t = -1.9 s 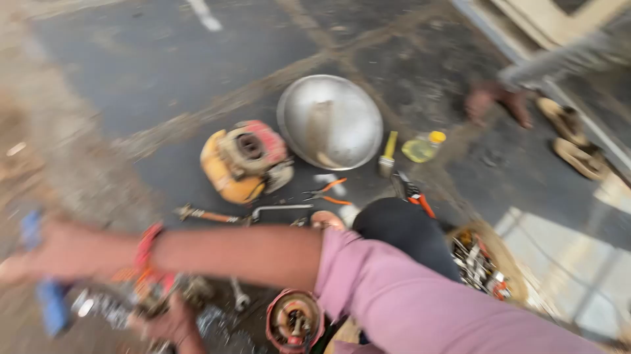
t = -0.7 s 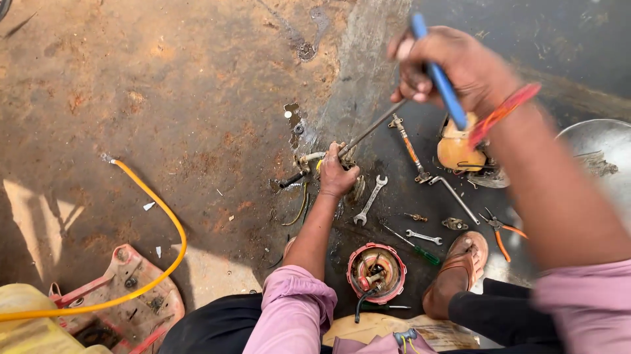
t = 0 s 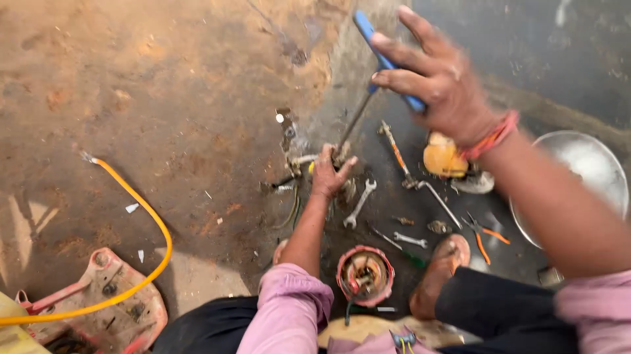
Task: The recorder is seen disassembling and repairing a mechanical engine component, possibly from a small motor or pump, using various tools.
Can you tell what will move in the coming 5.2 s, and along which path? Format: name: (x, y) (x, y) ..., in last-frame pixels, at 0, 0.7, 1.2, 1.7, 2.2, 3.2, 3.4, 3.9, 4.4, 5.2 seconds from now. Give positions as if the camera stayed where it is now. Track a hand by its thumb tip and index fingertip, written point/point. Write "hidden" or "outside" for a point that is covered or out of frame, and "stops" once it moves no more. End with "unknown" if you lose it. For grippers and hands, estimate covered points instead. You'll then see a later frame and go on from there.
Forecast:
blue T-handle socket wrench: (373, 90) (424, 91) (403, 99) (405, 93) (402, 93) (405, 87) (403, 85) (398, 88) (401, 98) (402, 97)
left hand: (360, 162)/(338, 153) (352, 156)/(340, 150) (351, 156)/(339, 149) (337, 163)/(339, 156) stops
right hand: (392, 93)/(388, 75) (433, 56)/(405, 48) (430, 46)/(402, 53) (435, 42)/(404, 58) (429, 53)/(402, 59) (452, 55)/(427, 47) (446, 62)/(451, 44) (422, 66)/(434, 46) (447, 50)/(411, 53) (452, 47)/(451, 38)

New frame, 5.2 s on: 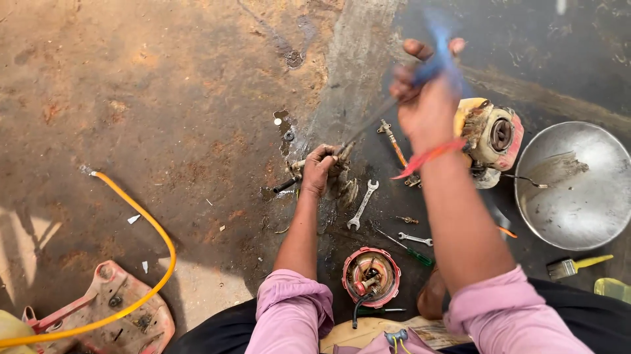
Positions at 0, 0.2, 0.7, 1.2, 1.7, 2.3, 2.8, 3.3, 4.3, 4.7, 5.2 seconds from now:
blue T-handle socket wrench: (399, 94) (400, 87) (445, 123) (413, 187) (453, 203) stops
greasy metal pump gearbox with yellow cap: (338, 178) (338, 180) (342, 171) (342, 169) (339, 179) (346, 165) (348, 173) (340, 177) (340, 157) (355, 191) (353, 203)
metal pipe fitting with black end: (294, 170) (294, 172) (295, 167) (291, 163) (296, 172) (306, 149) (307, 167) (329, 154) (364, 196) stops
left hand: (335, 156)/(339, 151) (336, 157)/(339, 149) (341, 152)/(341, 145) (340, 151)/(338, 141) (313, 141)/(336, 139) (327, 136)/(344, 137) (323, 138)/(343, 138) (308, 141)/(328, 137) (292, 174)/(315, 152) (312, 177)/(319, 174) (312, 192)/(317, 187)
right hand: (450, 40)/(449, 31) (441, 41)/(411, 36) (473, 81)/(452, 93) (399, 169)/(404, 171) (333, 156)/(340, 149) (401, 167)/(403, 162) (362, 147)/(367, 127) (342, 166)/(341, 145) (372, 165)/(381, 159) (378, 211)/(390, 206) (371, 233)/(391, 223)

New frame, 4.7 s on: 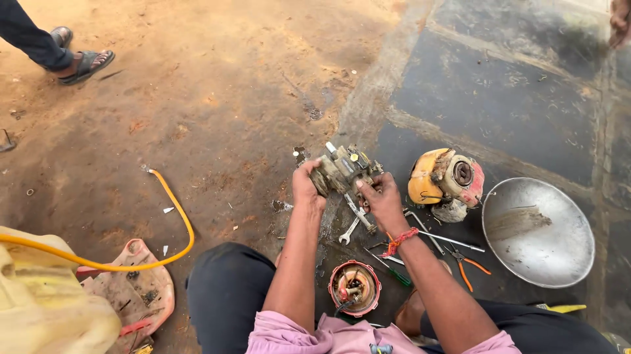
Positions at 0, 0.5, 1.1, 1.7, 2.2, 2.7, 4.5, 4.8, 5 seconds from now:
greasy metal pump gearbox with yellow cap: (342, 170) (340, 174) (351, 164) (311, 147) (321, 142) (301, 178) hidden hidden hidden
left hand: (314, 160)/(319, 159) (312, 167)/(316, 164) (326, 161)/(316, 154) (281, 150)/(283, 148) (285, 155)/(289, 142) (275, 161)/(296, 142) unknown
right hand: (357, 181)/(367, 183) (351, 196)/(366, 189) (373, 204)/(386, 195) (358, 293)/(354, 280) (366, 293)/(350, 277) (357, 281)/(350, 265) outside outside outside

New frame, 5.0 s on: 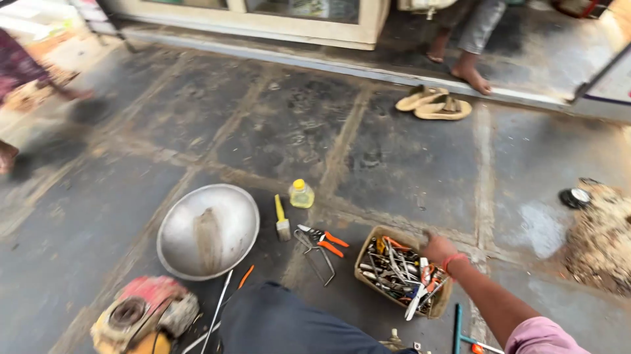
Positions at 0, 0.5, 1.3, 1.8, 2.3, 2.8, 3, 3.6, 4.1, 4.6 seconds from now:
right hand: (415, 241)/(424, 225) (238, 191)/(234, 156) outside outside outside outside outside outside outside outside

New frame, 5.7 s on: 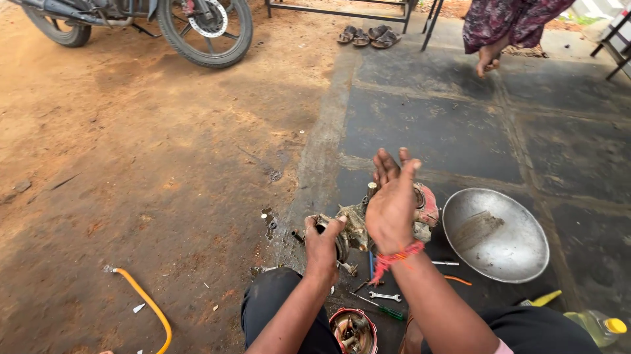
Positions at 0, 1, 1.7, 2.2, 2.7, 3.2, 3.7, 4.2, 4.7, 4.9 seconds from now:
greasy metal pump gearbox with yellow cap: (347, 228) (373, 250) (350, 232) (358, 230) (364, 237) (381, 247) (382, 259) (295, 204) (301, 205) (305, 204)
left hand: (339, 219)/(329, 217) (349, 232)/(345, 231) (359, 243)/(331, 223) (366, 250)/(340, 229) (375, 267)/(352, 257) (386, 288)/(373, 274) (385, 288)/(358, 255) (278, 220)/(305, 204) (279, 224)/(299, 205) (280, 224)/(298, 204)
right hand: (426, 162)/(404, 147) (363, 186)/(348, 163) (408, 189)/(405, 168) (408, 238)/(396, 215) (421, 218)/(411, 204) (430, 203)/(401, 191) (445, 201)/(402, 187) (401, 217)/(396, 188) (344, 191)/(340, 157) (344, 190)/(348, 181)

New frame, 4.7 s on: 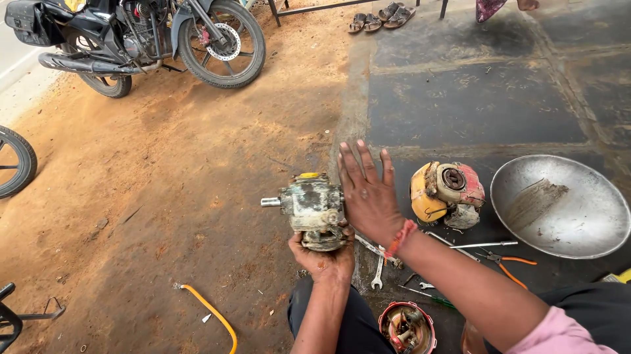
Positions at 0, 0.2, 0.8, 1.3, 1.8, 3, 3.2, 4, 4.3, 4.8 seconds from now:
greasy metal pump gearbox with yellow cap: (315, 210) (319, 209) (344, 223) (316, 215) (307, 219) (381, 242) (409, 252) (426, 243) (428, 241) (411, 204)
left hand: (297, 231)/(315, 211) (297, 231)/(312, 209) (306, 221)/(329, 205) (298, 229)/(323, 208) (290, 231)/(318, 209) (376, 265)/(349, 240) (423, 295)/(417, 279) (427, 289)/(410, 300) (430, 283)/(410, 289) (417, 256)/(349, 200)
right hand: (354, 191)/(345, 158) (355, 190)/(358, 181) (384, 264)/(393, 266) (407, 256)/(399, 252) (397, 249)/(389, 239) (421, 207)/(398, 217) (431, 207)/(401, 221) (441, 235)/(446, 190) (442, 231)/(454, 183) (425, 192)/(450, 163)

